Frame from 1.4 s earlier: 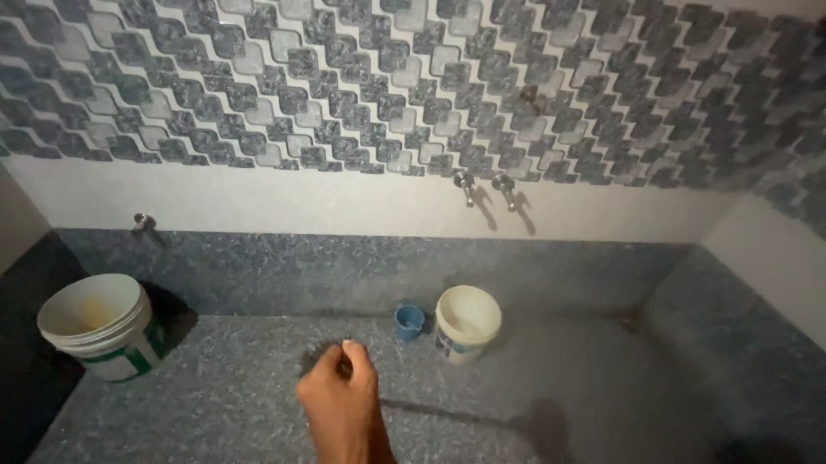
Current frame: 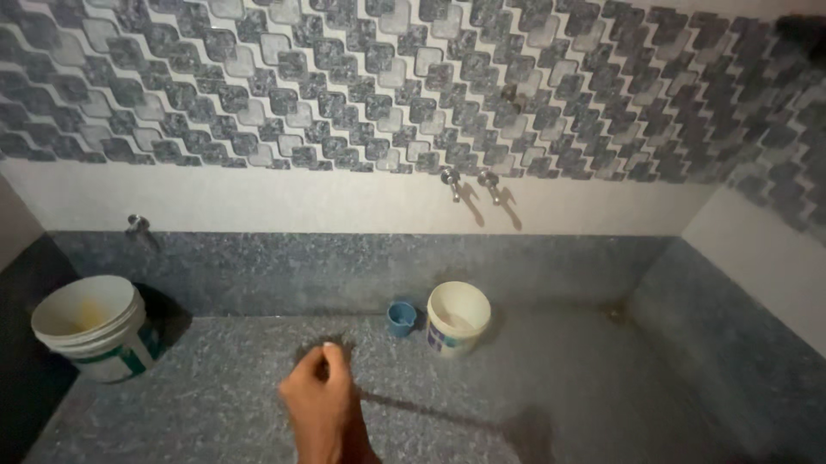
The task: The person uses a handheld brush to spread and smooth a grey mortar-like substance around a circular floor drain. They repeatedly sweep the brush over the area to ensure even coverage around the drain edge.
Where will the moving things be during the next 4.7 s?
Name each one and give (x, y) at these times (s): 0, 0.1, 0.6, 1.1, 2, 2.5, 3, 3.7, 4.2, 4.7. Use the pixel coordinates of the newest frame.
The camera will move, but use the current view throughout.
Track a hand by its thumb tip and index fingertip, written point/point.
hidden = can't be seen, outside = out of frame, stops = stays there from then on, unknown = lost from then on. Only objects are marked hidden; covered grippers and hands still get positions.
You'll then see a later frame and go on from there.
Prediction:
long-handled mop with green connector: (325, 356) (320, 345) (318, 364) (323, 355) (323, 362) (325, 356) (323, 344) (300, 311) (267, 318) (353, 424)
left hand: (328, 338)/(332, 352) (325, 343)/(328, 359) (325, 379)/(325, 390) (345, 348)/(352, 361) (335, 390)/(331, 401) (342, 358)/(341, 373) (328, 348)/(330, 361) (294, 319)/(293, 334) (127, 333)/(149, 345) (180, 362)/(195, 384)
right hand: (331, 364)/(318, 359) (319, 378)/(313, 368) (330, 383)/(322, 389) (309, 393)/(316, 371) (326, 393)/(320, 409) (327, 380)/(319, 390) (331, 369)/(323, 373) (291, 353)/(285, 347) (176, 398)/(177, 377) (205, 433)/(215, 433)

